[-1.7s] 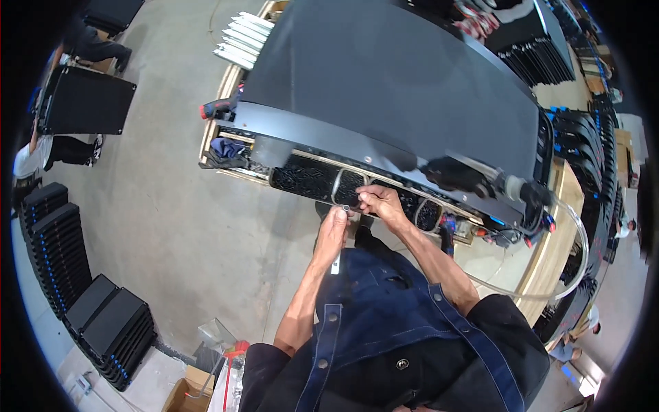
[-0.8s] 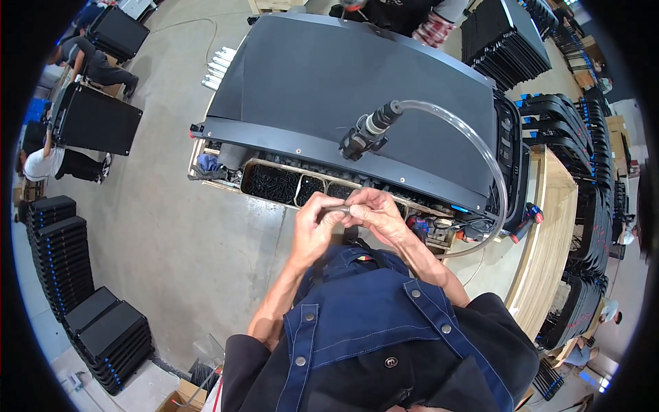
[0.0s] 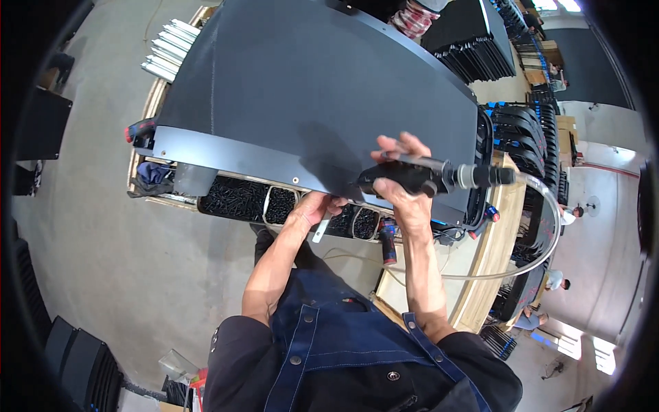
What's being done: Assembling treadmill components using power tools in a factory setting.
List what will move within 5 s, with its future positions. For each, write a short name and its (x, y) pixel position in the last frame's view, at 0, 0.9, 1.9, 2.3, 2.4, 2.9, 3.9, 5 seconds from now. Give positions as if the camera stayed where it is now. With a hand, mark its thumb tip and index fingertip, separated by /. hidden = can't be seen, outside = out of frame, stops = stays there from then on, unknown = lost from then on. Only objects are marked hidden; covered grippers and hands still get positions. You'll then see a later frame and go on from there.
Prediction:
L-shaped metal socket wrench: (322, 228) hidden (237, 196) stops
black pneumatic driver: (422, 177) (413, 187) (480, 247) (474, 291) (472, 278) (452, 242) (458, 234) (458, 234)
orange pneumatic screwdriver: hidden hidden hidden hidden hidden (415, 233) (439, 251) (481, 293)
left hand: (340, 180)/(341, 188) (338, 179)/(337, 172) (309, 179)/(321, 181) (293, 171)/(300, 169) (304, 188)/(308, 189) (291, 247)/(288, 249) (309, 216)/(305, 205) (312, 194)/(321, 200)
right hand: (370, 188)/(396, 143) (368, 197)/(386, 162) (485, 235)/(477, 218) (466, 281)/(466, 284) (459, 270)/(462, 273) (438, 240)/(438, 244) (426, 244)/(426, 244) (485, 293)/(491, 278)

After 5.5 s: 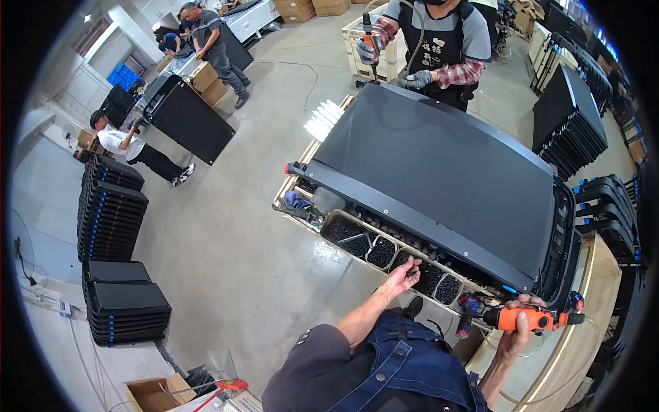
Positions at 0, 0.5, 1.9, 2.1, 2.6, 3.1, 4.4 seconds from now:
orange pneumatic screwdriver: (523, 318) (548, 308) (563, 280) (563, 283) (558, 284) (556, 295) (499, 246)
handful of small black screws: (412, 271) (472, 296) (489, 310) (487, 313) (481, 311) (471, 292) (458, 269)
left hand: (411, 255)/(419, 260) (472, 284)/(479, 287) (498, 298)/(501, 303) (497, 298)/(498, 306) (492, 294)/(493, 307) (477, 285)/(478, 287) (460, 253)/(464, 261)
right hand: (522, 315)/(537, 297) (548, 304)/(555, 291) (543, 275)/(556, 264) (545, 275)/(558, 267) (539, 276)/(552, 267) (550, 290)/(562, 275) (476, 242)/(491, 227)

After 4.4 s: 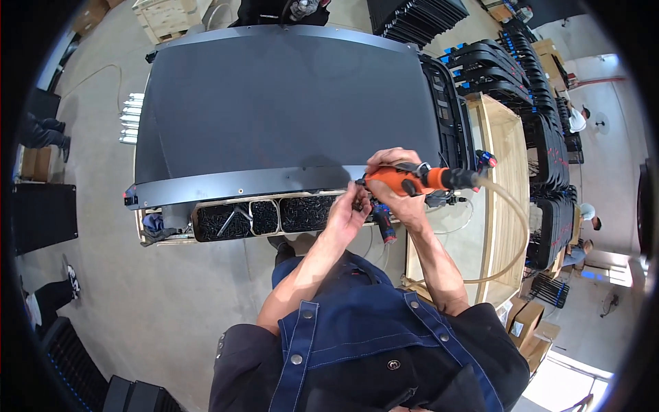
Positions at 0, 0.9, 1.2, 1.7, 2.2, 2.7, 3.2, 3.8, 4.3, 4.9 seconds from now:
orange pneumatic screwdriver: (407, 180) (414, 172) (379, 179) (371, 190) (346, 210) (290, 212) (231, 178) (238, 159) (249, 179) (151, 202)
handful of small black screws: (359, 201) (320, 225) (288, 238) (284, 246) (264, 241) (257, 221) (251, 225) (227, 239) (221, 236) (177, 221)
left hand: (351, 184)/(360, 190) (316, 220)/(325, 209) (289, 232)/(291, 220) (275, 235)/(286, 228) (255, 223)/(264, 227) (247, 199)/(261, 200) (244, 206)/(258, 213) (217, 222)/(235, 220) (204, 222)/(215, 213) (160, 210)/(170, 203)
right hand: (373, 181)/(385, 160) (399, 174)/(405, 142) (366, 183)/(368, 152) (356, 195)/(356, 164) (327, 211)/(338, 177) (270, 212)/(295, 179) (218, 189)/(212, 165) (216, 175)/(213, 144) (229, 184)/(232, 144) (139, 211)/(139, 177)

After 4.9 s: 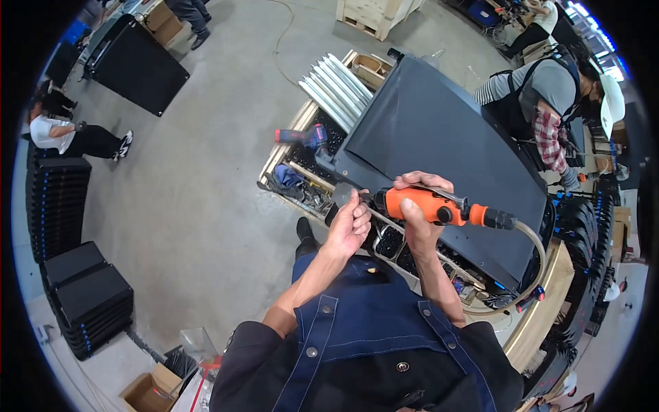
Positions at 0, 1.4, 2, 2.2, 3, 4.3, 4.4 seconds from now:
orange pneumatic screwdriver: (427, 206) (438, 229) (479, 333) (489, 323) (493, 300) stops
handful of small black screws: (361, 209) (366, 248) hidden hidden hidden hidden hidden
left hand: (351, 189)/(365, 191) (372, 232)/(376, 242) (394, 244)/(393, 246) (387, 238)/(385, 238) (471, 312)/(466, 310) (519, 329)/(520, 325) (527, 326)/(526, 323)
right hand: (405, 201)/(426, 178) (418, 222)/(445, 205) (478, 327)/(479, 330) (487, 319)/(488, 322) (478, 329)/(473, 323) (510, 302)/(508, 301) (523, 310)/(522, 309)

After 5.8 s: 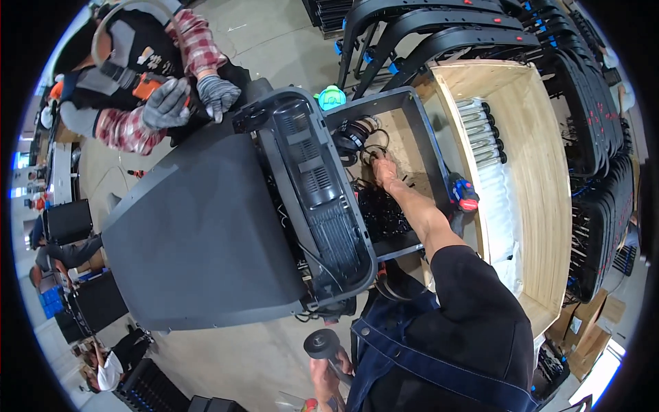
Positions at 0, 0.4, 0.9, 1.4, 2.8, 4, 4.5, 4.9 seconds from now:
metal roller with black pulley: (332, 360) (342, 324) (365, 326) (341, 342) (285, 192) (284, 193) (236, 113) (195, 141)
black rubber drive belt: (375, 154) (386, 185) (364, 329) (343, 336) (377, 147) (374, 144) (315, 61) (204, 103)
left hand: (319, 359)/(332, 346) (340, 323)/(343, 307) (370, 334)/(353, 301) (340, 351)/(330, 322) (278, 243)/(247, 230) (277, 242)/(247, 230) (225, 167)/(206, 153) (220, 162)/(196, 151)
right hand: (371, 171)/(368, 165) (392, 188)/(389, 185) (377, 331)/(372, 327) (360, 340)/(370, 334) (362, 152)/(370, 151) (361, 146)/(365, 150) (295, 61)/(313, 71) (190, 115)/(214, 103)

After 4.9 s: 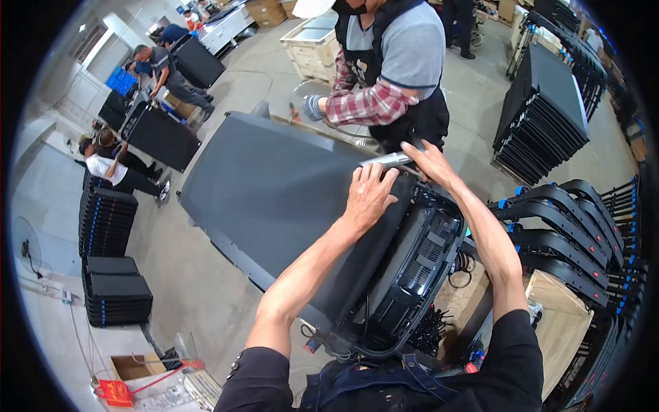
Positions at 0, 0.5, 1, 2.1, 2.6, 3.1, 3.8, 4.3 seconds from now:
metal roller with black pulley: (387, 160) (370, 170) (409, 173) (347, 327) (344, 321) (348, 320) (354, 319) hidden
black rubber drive belt: (418, 146) (376, 162) (409, 169) hidden hidden hidden hidden hidden
long black bolt: hidden hidden hidden hidden (433, 325) (375, 341) hidden hidden
left hand: (394, 198)/(392, 176) (315, 328)/(315, 324) (327, 338)/(324, 336) (344, 333)/(339, 329) (347, 331)/(340, 325) (345, 325)/(360, 327) (345, 321)/(352, 321) (340, 324)/(344, 319)
right hand: (407, 146)/(420, 150) (370, 159)/(380, 161) (416, 171)/(427, 187) (471, 236)/(472, 232) (428, 323)/(431, 327) (384, 348)/(387, 345) (363, 339)/(363, 333) (405, 353)/(413, 350)

